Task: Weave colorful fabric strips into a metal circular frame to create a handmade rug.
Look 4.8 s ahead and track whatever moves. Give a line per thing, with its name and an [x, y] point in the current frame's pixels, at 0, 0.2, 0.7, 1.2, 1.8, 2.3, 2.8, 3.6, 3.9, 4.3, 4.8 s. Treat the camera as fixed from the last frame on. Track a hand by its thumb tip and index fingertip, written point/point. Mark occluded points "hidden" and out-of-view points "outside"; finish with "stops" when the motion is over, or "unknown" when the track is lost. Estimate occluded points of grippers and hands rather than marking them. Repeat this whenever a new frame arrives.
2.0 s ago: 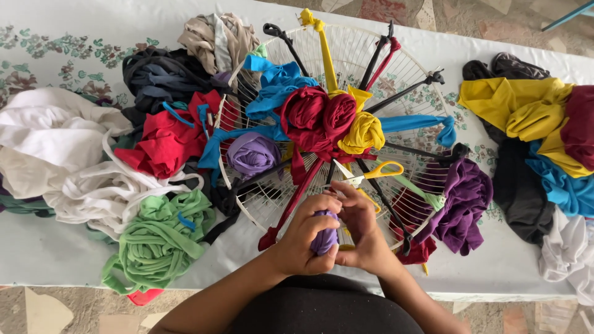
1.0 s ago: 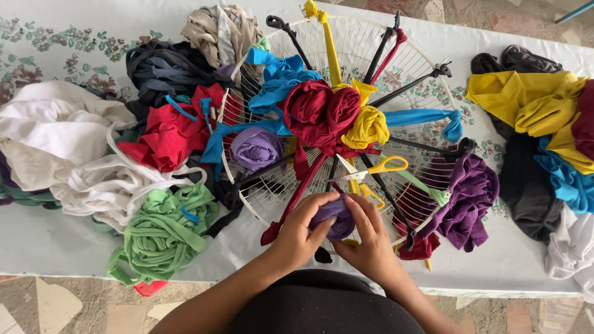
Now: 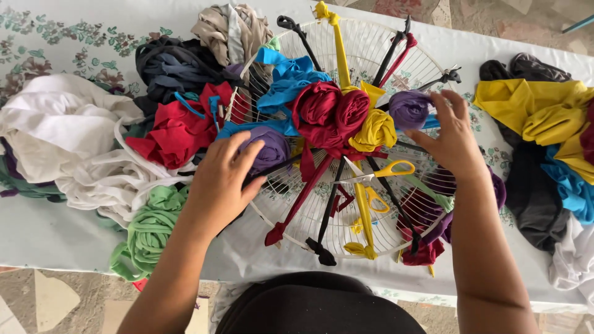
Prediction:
large lavender fabric ball: [266, 148] [268, 148] [274, 147] [328, 196] [324, 195] [326, 202] [330, 203] [321, 205] [321, 204] [327, 205] [317, 200]
left hand: [262, 170]/[256, 141] [263, 167]/[256, 116] [273, 167]/[261, 126] [326, 230]/[320, 180] [339, 221]/[335, 174] [335, 171]/[327, 168] [337, 183]/[336, 174] [323, 198]/[324, 191] [321, 191]/[327, 186] [340, 196]/[340, 186] [304, 206]/[313, 204]
right hand: [409, 134]/[431, 93] [424, 151]/[447, 111] [377, 195]/[378, 162] [359, 198]/[359, 172] [364, 178]/[367, 167] [355, 174]/[357, 176] [347, 179]/[352, 175] [372, 184]/[367, 177] [362, 191]/[358, 181] [360, 190]/[360, 187] [366, 205]/[366, 200]

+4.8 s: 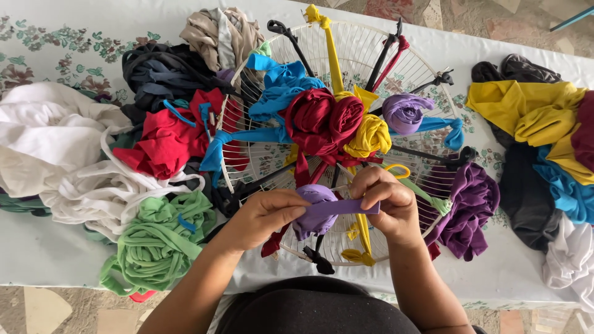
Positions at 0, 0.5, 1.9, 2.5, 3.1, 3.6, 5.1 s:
large lavender fabric ball: [315, 210] [314, 207] [323, 218] [329, 218] [321, 216] [324, 217] [316, 215]
yellow-handled scissors: [395, 172] [395, 172] [371, 190] [401, 178] [366, 188] [371, 183] [351, 225]
left hand: [301, 214]/[310, 211] [332, 223]/[330, 200] [330, 200]/[333, 192] [338, 207]/[343, 191] [324, 202]/[329, 188] [331, 212]/[332, 185] [321, 205]/[327, 176]
right hand: [365, 214]/[364, 208] [343, 209]/[347, 189] [376, 213]/[374, 185] [356, 193]/[371, 169] [349, 214]/[352, 180] [336, 216]/[350, 175] [340, 252]/[347, 216]

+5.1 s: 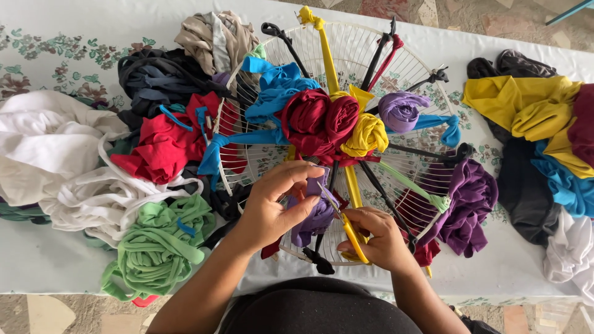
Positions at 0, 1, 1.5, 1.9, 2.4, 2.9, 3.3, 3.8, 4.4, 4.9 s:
yellow-handled scissors: [346, 222] [352, 230] [352, 229] [358, 231] [366, 232] [371, 232] [377, 233] [384, 235] [382, 232] [380, 233]
left hand: [316, 202]/[322, 174] [324, 214]/[334, 188] [324, 217]/[334, 190] [327, 221]/[338, 194] [331, 226]/[346, 199] [334, 230]/[351, 199] [331, 240]/[350, 209] [334, 245]/[359, 215] [334, 253]/[363, 223] [329, 256]/[364, 224]
right hand: [337, 250]/[344, 214] [344, 262]/[348, 219] [345, 260]/[350, 220] [354, 260]/[356, 221] [370, 270]/[362, 222] [380, 272]/[368, 225] [393, 270]/[374, 231] [401, 272]/[378, 230] [408, 269]/[379, 233] [407, 267]/[375, 237]

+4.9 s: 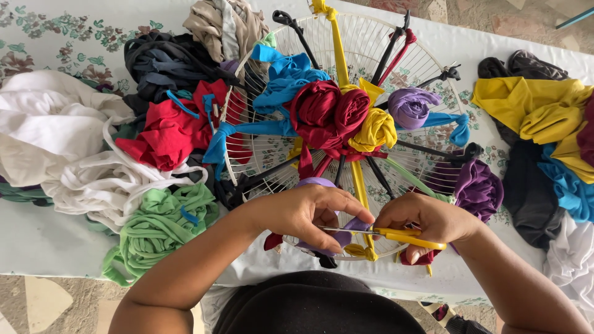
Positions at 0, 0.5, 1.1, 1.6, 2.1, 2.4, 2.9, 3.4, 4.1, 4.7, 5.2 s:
large lavender fabric ball: [321, 210] [322, 212] [316, 211] [316, 211] [317, 210] [301, 188] [267, 165] [320, 201] [318, 211] [259, 173] [311, 216]
yellow-handled scissors: [384, 233] [378, 231] [375, 219] [362, 231] [363, 226] [365, 202] [358, 182] [368, 182] stops
small lavender fabric scrap: hidden hidden [335, 201] [181, 61] hidden hidden hidden hidden hidden hidden hidden
left hand: [333, 254]/[369, 223] [332, 250]/[368, 218] [337, 204]/[346, 192] [187, 57]/[178, 46] [322, 242]/[325, 179] [308, 222]/[298, 168] [243, 175]/[242, 138] [295, 210]/[308, 167] [303, 212]/[314, 175] [239, 173]/[259, 150] [322, 248]/[310, 194]
right hand: [410, 269]/[378, 236] [403, 263]/[371, 238] [367, 245]/[363, 217] [348, 244]/[356, 216] [349, 237]/[357, 212] [360, 221]/[375, 187] [363, 205]/[368, 178] [347, 200]/[344, 190] [343, 201]/[338, 184] [315, 233]/[314, 224] [335, 223]/[323, 237]

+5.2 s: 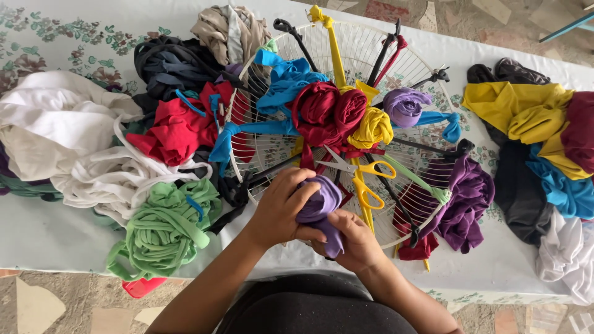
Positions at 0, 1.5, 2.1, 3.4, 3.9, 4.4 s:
large lavender fabric ball: [317, 201] [293, 141] stops
dark purple fabric strip bundle: [463, 201] [466, 193] [466, 180] [328, 170] [323, 173] [319, 168]
left hand: [327, 238]/[314, 185] [341, 184]/[336, 160] [369, 221]/[376, 191] [258, 140]/[296, 135] [255, 143]/[292, 138] [254, 138]/[298, 126]
right hand: [338, 214]/[327, 229] [452, 195]/[474, 171] [470, 178]/[479, 173] [509, 166]/[507, 154] [380, 180]/[373, 156] [490, 158]/[482, 152]

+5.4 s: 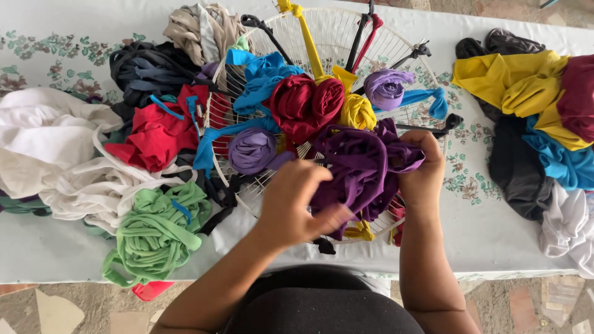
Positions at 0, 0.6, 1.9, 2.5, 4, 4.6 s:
yellow-handled scissors: [350, 159] [350, 159] [350, 159] [350, 159] [356, 176] [476, 198]
dark purple fabric strip bundle: [359, 172] [380, 176] [346, 164] [324, 168] [321, 161] [339, 171]
left hand: [343, 193]/[327, 170] [298, 167]/[296, 146] [344, 209]/[341, 197] [327, 199]/[322, 188] [314, 182]/[313, 175] [329, 210]/[327, 196]
right hand: [388, 150]/[400, 143] [419, 155]/[422, 135] [387, 184]/[392, 173] [377, 172]/[374, 161] [360, 184]/[360, 159] [476, 218]/[478, 188]

